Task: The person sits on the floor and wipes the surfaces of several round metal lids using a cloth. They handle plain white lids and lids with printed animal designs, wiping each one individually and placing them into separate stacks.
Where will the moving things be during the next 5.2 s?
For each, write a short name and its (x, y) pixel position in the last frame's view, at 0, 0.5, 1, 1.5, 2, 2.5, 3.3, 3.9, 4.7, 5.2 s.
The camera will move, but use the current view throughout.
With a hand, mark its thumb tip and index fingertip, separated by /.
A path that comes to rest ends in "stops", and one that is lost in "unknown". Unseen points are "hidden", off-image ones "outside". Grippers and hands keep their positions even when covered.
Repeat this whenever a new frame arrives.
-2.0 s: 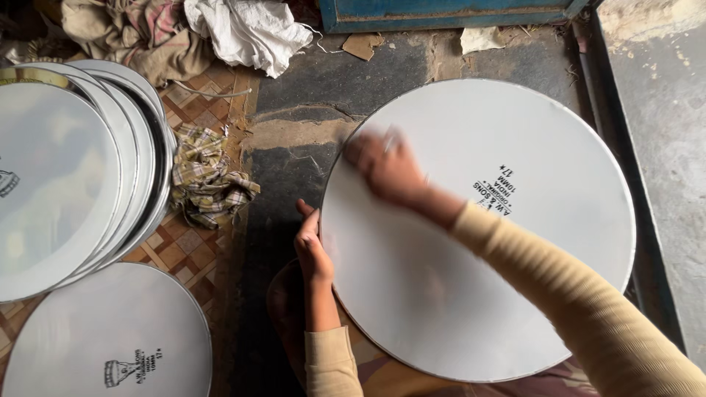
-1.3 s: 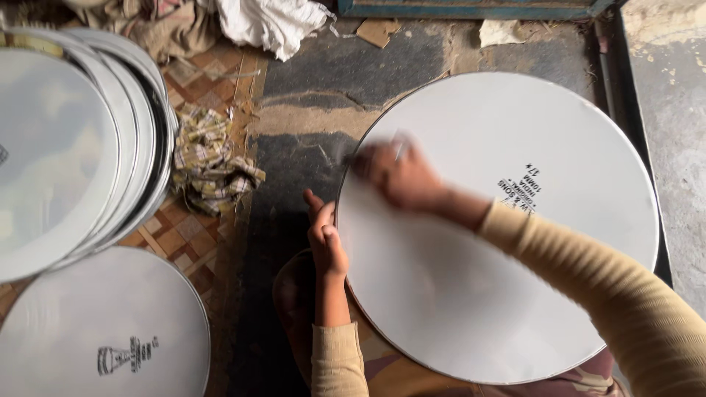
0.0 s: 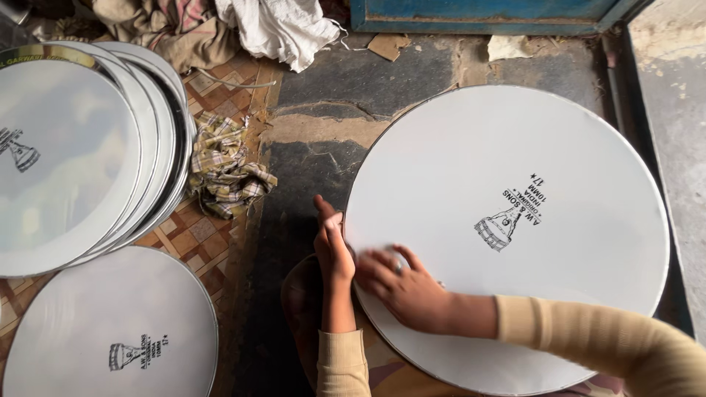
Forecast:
small dark wiping cloth: (367, 268) (473, 89) (408, 245) (427, 212) (466, 139) (432, 272) (475, 211) (594, 121) (559, 100) (508, 264)
left hand: (336, 218)/(335, 197) (352, 214)/(357, 222) (364, 213)/(350, 205) (369, 214)/(357, 218) (372, 216)/(355, 213) (372, 214)/(355, 224) (364, 211)/(352, 224) (360, 211)/(348, 209) (365, 213)/(354, 225) (363, 214)/(348, 227)
right hand: (384, 287)/(361, 271) (472, 115)/(459, 101) (444, 260)/(418, 242) (461, 249)/(446, 222) (487, 171)/(471, 152) (474, 300)/(455, 278) (507, 241)/(487, 221) (584, 147)/(580, 129) (556, 117)/(544, 103) (550, 304)/(536, 277)

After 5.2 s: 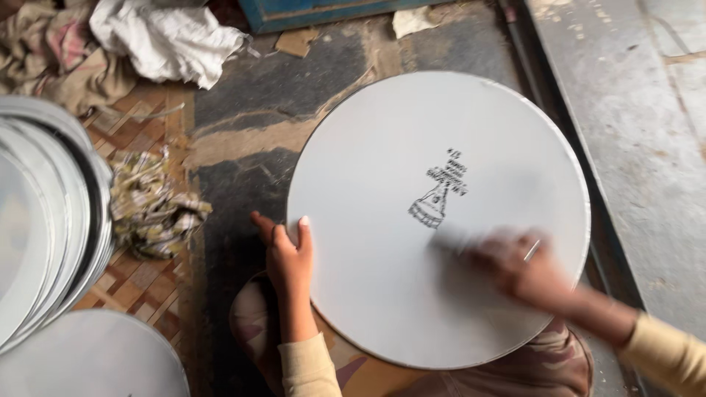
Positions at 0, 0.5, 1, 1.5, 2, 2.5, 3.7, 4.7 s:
round white lid with black logo: (439, 219) (434, 228) (438, 233) (439, 222) (440, 227) (435, 234) (436, 232) (463, 229)
small dark wiping cloth: (455, 244) (438, 342) (521, 141) (462, 215) (415, 356) (492, 200) (475, 115) (355, 277)
left hand: (306, 222)/(295, 238) (307, 229)/(281, 223) (299, 232)/(294, 241) (295, 233)/(287, 233) (292, 231)/(280, 221) (293, 233)/(286, 236) (313, 238)/(291, 239) (308, 229)/(300, 228)
right hand: (497, 275)/(480, 251) (484, 364)/(458, 339) (530, 177)/(510, 165) (494, 242)/(461, 222) (442, 361)/(417, 344) (488, 213)/(488, 206) (470, 138)/(461, 122) (359, 288)/(342, 282)

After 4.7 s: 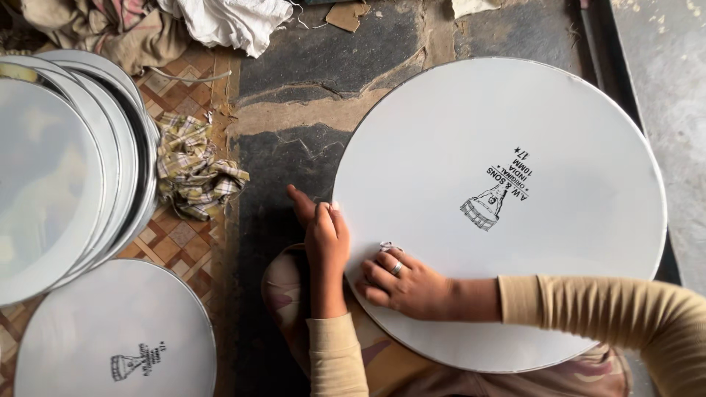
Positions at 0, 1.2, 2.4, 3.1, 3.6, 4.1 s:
round white lid with black logo: (500, 214) (495, 207) (495, 221) (490, 224) (471, 230) (456, 218)
small dark wiping cloth: (382, 256) (467, 48) (403, 309) (536, 198) (582, 191) (529, 108)
left hand: (337, 204)/(328, 202) (354, 212)/(330, 204) (324, 214)/(315, 196) (352, 216)/(328, 215) (350, 257)/(331, 278) (317, 166)/(282, 163)
right hand: (385, 267)/(368, 260) (472, 54)/(479, 31) (422, 349)/(396, 341) (525, 224)/(532, 181) (585, 192)/(607, 177) (525, 98)/(530, 77)

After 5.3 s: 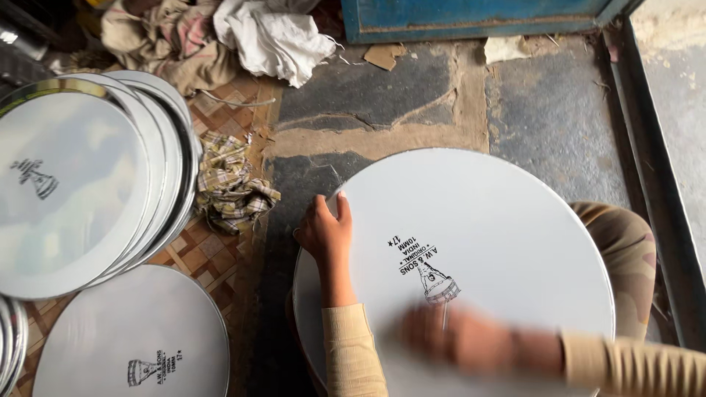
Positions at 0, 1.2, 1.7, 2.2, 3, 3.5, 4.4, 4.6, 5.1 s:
round white lid with black logo: (455, 289) (452, 301) (450, 296) (453, 301) (465, 297) (493, 284) (501, 297) (502, 294) (494, 292)
small dark wiping cloth: (406, 329) (399, 392) (391, 314) (390, 221) (486, 266) (479, 199) (349, 272) (392, 339) (518, 383)
left hand: (341, 197)/(327, 208) (341, 198)/(327, 207) (341, 197)/(324, 202) (341, 199)/(325, 205) (332, 269)/(313, 260) (331, 237)/(333, 240) (297, 260)/(347, 224) (318, 251)/(350, 225) (353, 252)/(346, 242)
right hand: (438, 337)/(413, 323) (423, 373)/(400, 369) (417, 313)/(400, 302) (395, 242)/(381, 237) (480, 297)/(463, 274) (482, 232)/(470, 219) (375, 295)/(355, 276) (422, 359)/(399, 344) (547, 327)/(540, 301)

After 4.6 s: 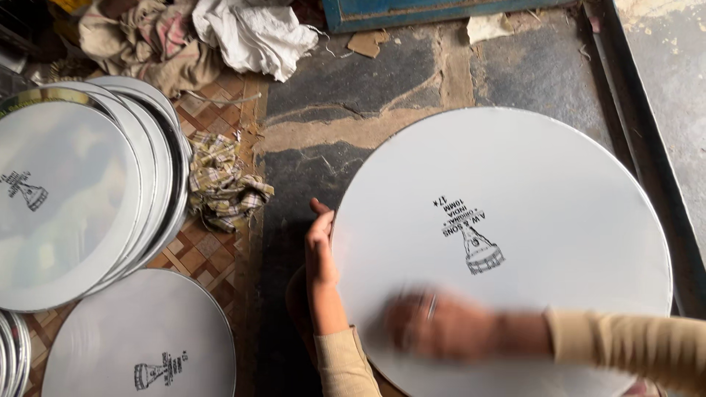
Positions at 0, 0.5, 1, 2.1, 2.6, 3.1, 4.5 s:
round white lid with black logo: (501, 265) (488, 273) (293, 266) (32, 209) (47, 219) stops
round white lid with black logo: (139, 353) (139, 353) (139, 353) (139, 353) (129, 390) outside outside
small dark wiping cloth: (395, 318) (522, 352) (609, 297) hidden hidden (642, 298) (623, 284)
left hand: (315, 236)/(345, 210) (351, 236)/(343, 227) (205, 382)/(211, 366) (148, 250)/(129, 245) (244, 343)/(207, 333) (245, 379)/(212, 366) (243, 364)/(214, 360)
right hand: (426, 335)/(402, 322) (548, 295)/(540, 270) (604, 297)/(616, 289) unknown

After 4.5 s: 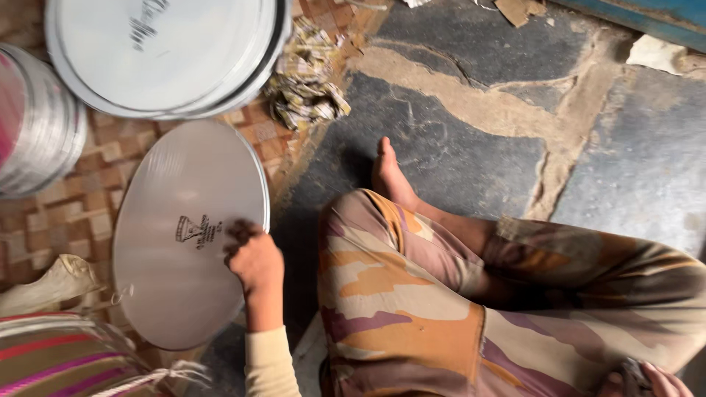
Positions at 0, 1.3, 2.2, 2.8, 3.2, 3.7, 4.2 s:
round white lid with black logo: (192, 234) (525, 271) (551, 206) (544, 178) (549, 244) (575, 248) (553, 184)
small dark wiping cloth: (635, 375) (498, 316) (437, 145) (490, 94) (542, 111) (534, 94) outside
left hand: (254, 240)/(234, 222) (419, 279)/(387, 246) (383, 170)/(384, 141) (384, 173)/(397, 146) (400, 180)/(397, 151) (396, 189)/(386, 146) (402, 178)/(396, 141)
right hand: (623, 368)/(648, 364) (497, 335)/(488, 303) (429, 181)/(426, 145) (493, 127)/(479, 90) (537, 140)/(524, 105) (544, 121)/(519, 91) outside

